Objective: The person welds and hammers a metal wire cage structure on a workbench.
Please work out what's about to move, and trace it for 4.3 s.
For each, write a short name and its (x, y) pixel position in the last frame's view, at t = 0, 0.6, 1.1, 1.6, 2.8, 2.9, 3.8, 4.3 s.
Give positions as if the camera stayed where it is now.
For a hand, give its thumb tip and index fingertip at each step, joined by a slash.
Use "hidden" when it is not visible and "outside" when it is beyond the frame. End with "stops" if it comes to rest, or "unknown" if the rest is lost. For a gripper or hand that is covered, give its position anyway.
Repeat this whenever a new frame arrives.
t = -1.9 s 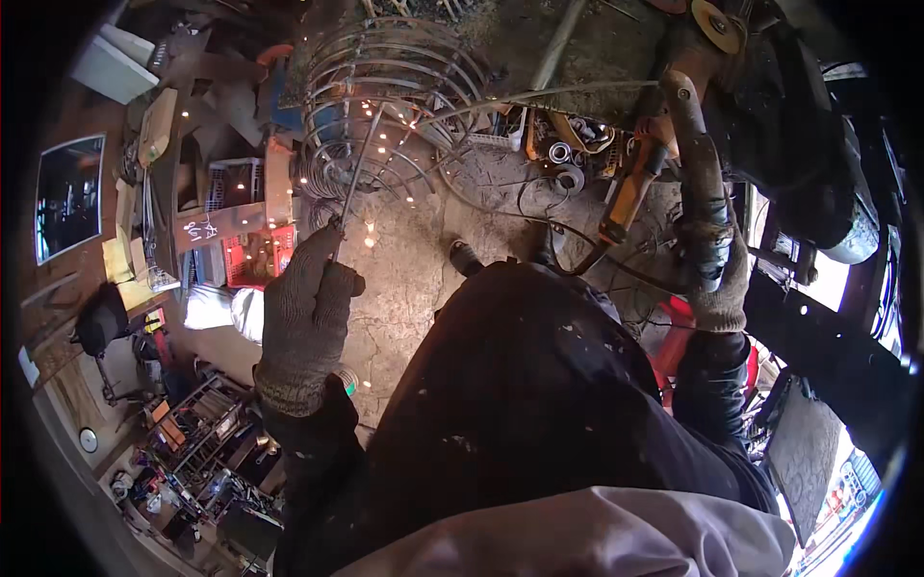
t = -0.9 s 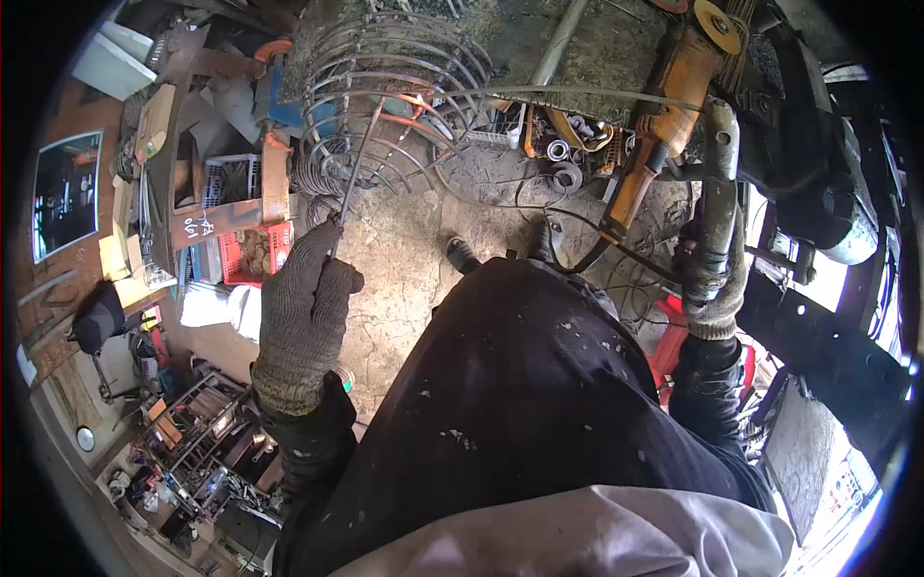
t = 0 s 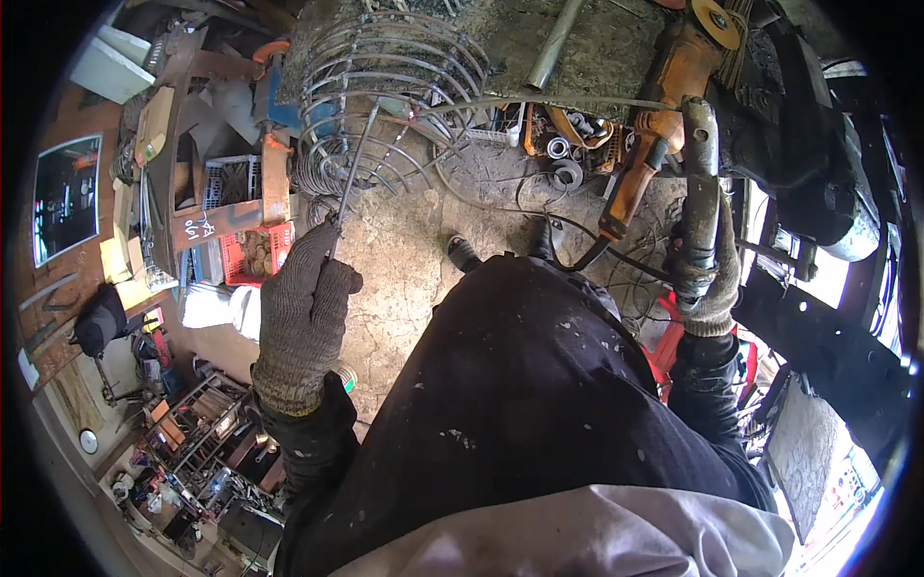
welding electrode holder: (702, 190) (714, 196) (721, 186) (704, 188) (693, 184) (721, 191) (695, 185) (691, 185)
thin metal rod: (357, 159) (356, 159) (355, 160) (356, 163) (350, 185) (361, 158) (358, 158) (351, 190)
right hand: (681, 240)/(708, 190) (691, 230)/(704, 187) (682, 233)/(715, 183) (687, 228)/(701, 185) (676, 228)/(706, 182) (691, 233)/(720, 190) (696, 224)/(710, 186) (675, 233)/(702, 187)

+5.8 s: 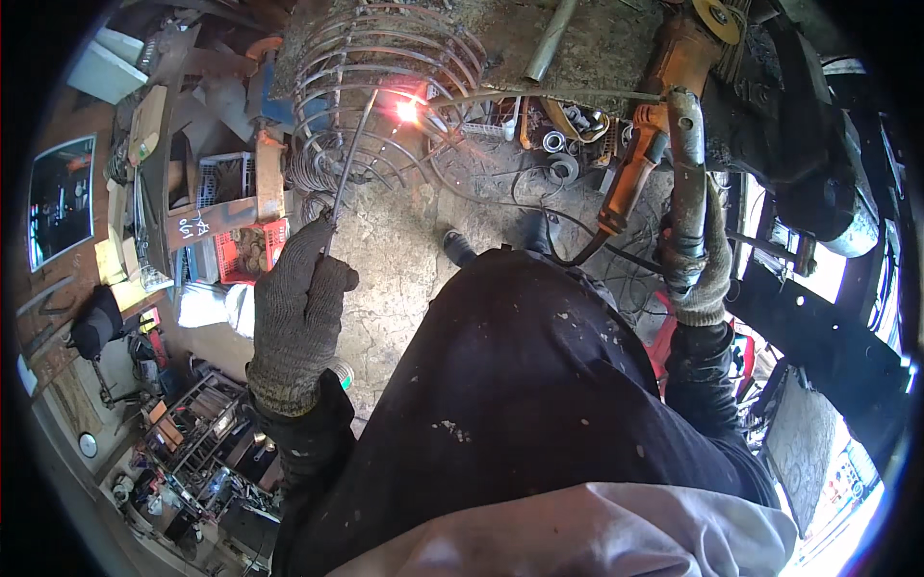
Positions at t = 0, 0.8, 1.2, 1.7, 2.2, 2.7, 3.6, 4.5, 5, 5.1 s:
welding electrode holder: (689, 179) (719, 182) (765, 196) (815, 284) (854, 384) (847, 269) (800, 276) (796, 250) stops
thin metal rod: (352, 153) (351, 152) (355, 146) (338, 160) (319, 177) (352, 168) (405, 133) (300, 165) (306, 15) (327, 6)
metal hammer: (552, 36) (552, 36) (552, 36) (552, 36) (552, 36) (552, 36) (552, 36) (552, 36) (558, 42) (590, 48)
left hand: (334, 263)/(328, 224) (333, 270)/(330, 228) (335, 259)/(329, 218) (325, 251)/(328, 208) (274, 303)/(277, 280) (310, 260)/(316, 230) (327, 239)/(338, 200) (380, 164)/(398, 148) (326, 46)/(307, 37) (346, 40)/(308, 26)
right hand: (684, 219)/(699, 179) (682, 229)/(716, 190) (713, 230)/(761, 192) (755, 306)/(766, 257) (838, 368)/(846, 374) (831, 254)/(849, 293) (787, 248)/(792, 239) (442, 220)/(444, 193) (549, 47)/(565, 49) (569, 50)/(586, 47)

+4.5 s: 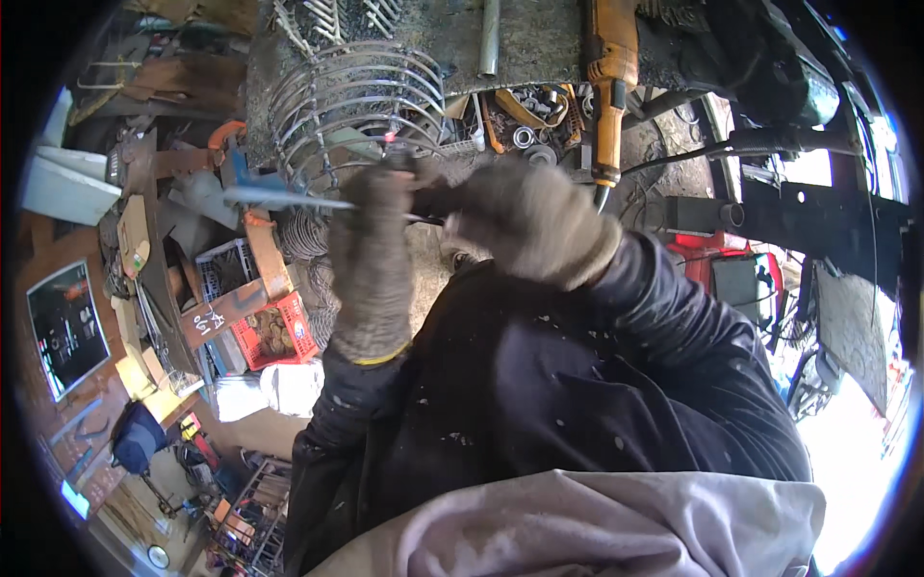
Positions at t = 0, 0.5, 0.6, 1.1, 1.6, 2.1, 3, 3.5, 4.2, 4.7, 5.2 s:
thin metal rod: (310, 201) (268, 73) (285, 60) (290, 66) (281, 69) (270, 71) (263, 75) (254, 77) (249, 81) (253, 75) (296, 35)
metal hammer: (491, 32) (501, 36) (532, 31) (528, 124) (512, 153) (536, 135) (497, 176) (521, 157) (519, 166) (500, 168) (477, 211)
metal wire cage: (358, 118) (366, 129) (374, 121) (376, 126) (376, 124) (375, 124) (367, 125) (367, 124) (367, 123) (362, 125) (363, 130)
left hand: (389, 178)/(399, 162) (297, 95)/(273, 95) (313, 86)/(271, 85) (317, 90)/(282, 89) (311, 87)/(286, 95) (314, 90)/(279, 94) (308, 91)/(272, 101) (300, 91)/(276, 99) (292, 90)/(277, 95) (286, 91)/(271, 97) (302, 59)/(283, 65)
right hand: (462, 215)/(454, 193) (495, 42)/(509, 40) (514, 39)/(527, 32) (536, 147)/(538, 103) (538, 186)/(529, 135) (555, 182)/(550, 137) (516, 225)/(512, 173) (529, 203)/(533, 156) (524, 216)/(532, 173) (502, 236)/(524, 165) (453, 240)/(473, 207)

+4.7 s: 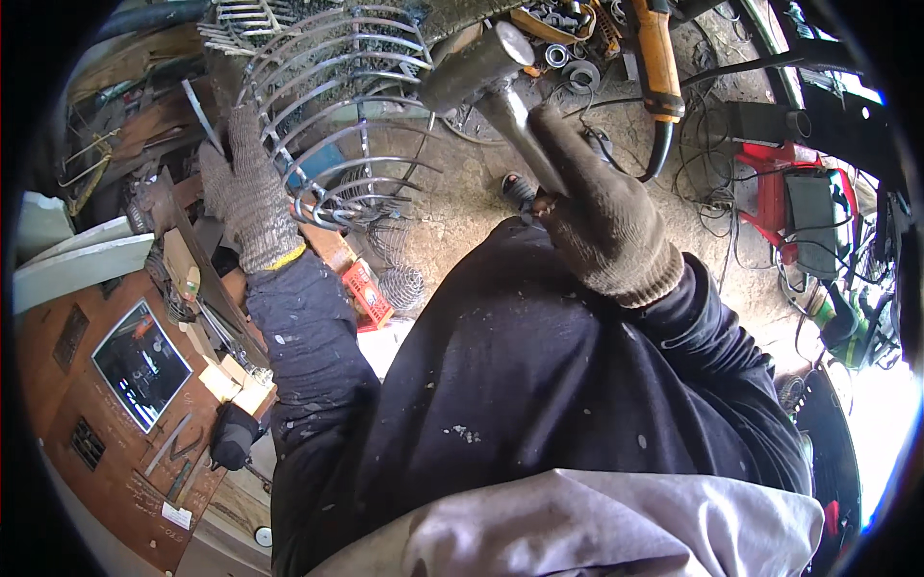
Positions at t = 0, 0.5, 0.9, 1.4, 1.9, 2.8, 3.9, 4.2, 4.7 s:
thin metal rod: (202, 117) (231, 53) (237, 48) (239, 44) (241, 43) (232, 50) (451, 259) (452, 264) (277, 221)
metal hammer: (515, 123) (508, 172) (485, 170) (492, 150) (510, 156) outside stops
left hand: (241, 116)/(236, 122) (244, 75)/(238, 82) (255, 77)/(239, 76) (251, 81)/(243, 77) (244, 72)/(247, 75) (253, 65)/(234, 69) (454, 291)/(452, 266) (468, 300)/(456, 273) (308, 254)/(309, 235)
right hand: (538, 209)/(546, 113) (486, 214)/(502, 166) (469, 201)/(481, 163) (475, 186)/(492, 157) (490, 185)/(503, 150) (511, 210)/(512, 169) (571, 239)/(559, 212) (553, 242)/(537, 213) (533, 182)/(524, 144)

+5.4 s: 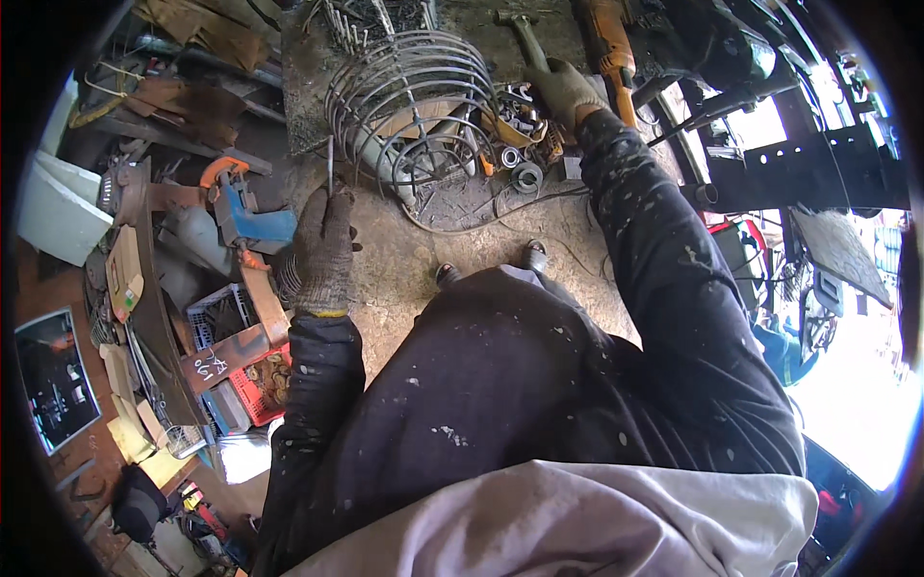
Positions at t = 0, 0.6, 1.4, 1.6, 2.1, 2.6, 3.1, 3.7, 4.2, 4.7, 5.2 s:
thin metal rod: (331, 166) (332, 28) (358, 37) (362, 34) (358, 32) (361, 32) (362, 26) (360, 30) (356, 32) (363, 27) (365, 24)
metal hammer: (533, 52) (606, 146) (499, 204) (494, 215) (497, 201) (500, 222) (499, 197) (497, 194) (493, 224) (513, 195) (535, 127)
metal wire cage: (410, 110) (410, 110) (425, 113) (429, 107) (429, 108) (432, 107) (435, 103) (436, 105) (432, 109) (440, 102) (439, 104)
left hand: (345, 198)/(342, 191) (354, 55)/(330, 57) (401, 42)/(347, 41) (410, 39)/(361, 41) (405, 44)/(355, 45) (405, 39)/(357, 41) (412, 28)/(363, 42) (413, 35)/(362, 42) (396, 44)/(341, 43) (408, 40)/(352, 42) (406, 39)/(358, 44)
right hand: (526, 72)/(533, 75) (573, 174)/(570, 154) (515, 223)/(508, 197) (513, 230)/(506, 211) (511, 216)/(510, 191) (517, 229)/(515, 207) (518, 213)/(519, 192) (514, 222)/(513, 194) (512, 232)/(514, 214) (519, 213)/(519, 190) (513, 49)/(521, 31)

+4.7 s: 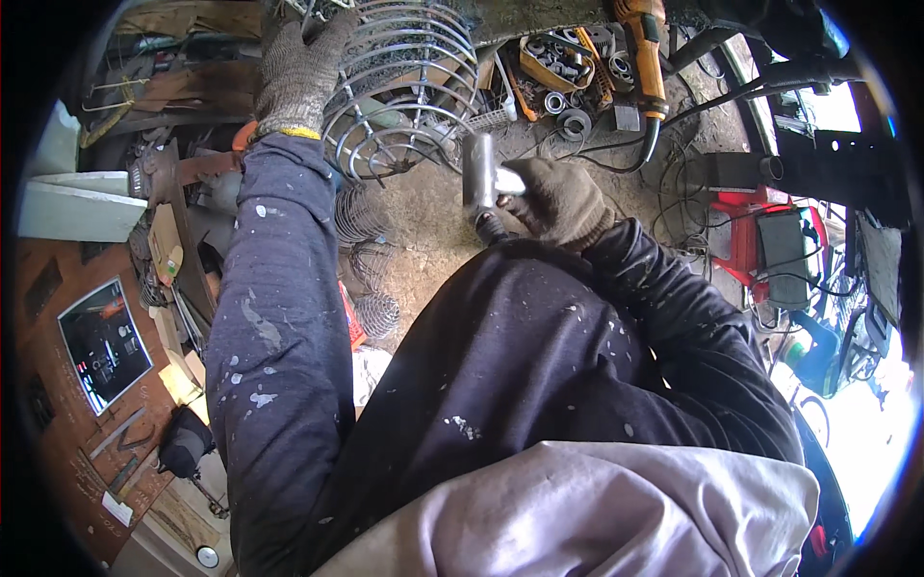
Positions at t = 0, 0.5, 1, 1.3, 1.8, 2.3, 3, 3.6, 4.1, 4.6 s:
thin metal rod: (309, 14) (309, 12) (300, 18) (335, 69) (431, 213) (369, 174) (397, 149) (388, 152) stops
metal hammer: (500, 177) (523, 94) (545, 14) stops
metal wire cage: (396, 84) (390, 90) (371, 98) (371, 98) (371, 98) (378, 89) (382, 88) (385, 85) stops
left hand: (356, 18)/(310, 27) (352, 18)/(315, 28) (306, 23)/(298, 31) (338, 173)/(347, 139) (398, 280)/(401, 233) (365, 255)/(355, 208) (397, 218)/(385, 176) (388, 221)/(376, 184) (396, 222)/(385, 178) (395, 226)/(386, 190)
right hand: (503, 201)/(508, 170) outside (509, 49)/(524, 15) (524, 199)/(522, 178) (446, 164)/(435, 183) (468, 116)/(435, 134) (459, 126)/(431, 134) (461, 124)/(435, 140) (464, 117)/(433, 134) (634, 126)/(609, 107)

